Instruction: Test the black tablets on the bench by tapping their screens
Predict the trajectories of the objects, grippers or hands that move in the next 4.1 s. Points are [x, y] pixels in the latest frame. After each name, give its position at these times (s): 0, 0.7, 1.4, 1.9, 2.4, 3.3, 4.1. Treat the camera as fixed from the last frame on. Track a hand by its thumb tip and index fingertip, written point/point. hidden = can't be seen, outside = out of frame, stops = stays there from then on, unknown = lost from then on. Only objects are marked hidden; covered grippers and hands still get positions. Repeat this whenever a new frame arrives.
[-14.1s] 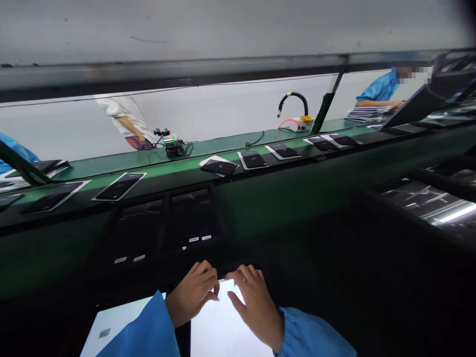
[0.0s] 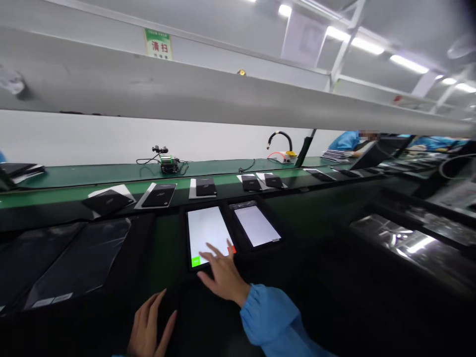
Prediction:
left hand: [172, 314]/[166, 290] [203, 270]/[204, 268] [193, 277]/[191, 269] [50, 320]/[39, 325] [51, 281]/[36, 281] [22, 284]/[30, 280] [40, 276]/[46, 273]
right hand: [205, 268]/[201, 251] [275, 218]/[278, 213] [273, 242]/[269, 246] [195, 310]/[188, 278] [167, 248]/[177, 236] [173, 224]/[180, 218] [177, 223]/[183, 217]

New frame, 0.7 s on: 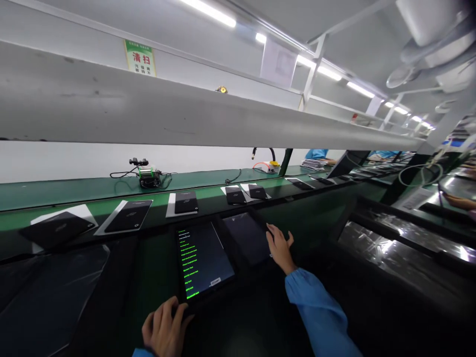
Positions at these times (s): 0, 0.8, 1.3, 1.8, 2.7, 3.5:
left hand: [182, 307]/[184, 304] [169, 320]/[167, 309] outside outside outside outside
right hand: [262, 234]/[265, 227] [262, 263]/[257, 269] outside/[162, 323] [138, 282]/[152, 263] [148, 248]/[157, 240] [154, 246]/[162, 238]

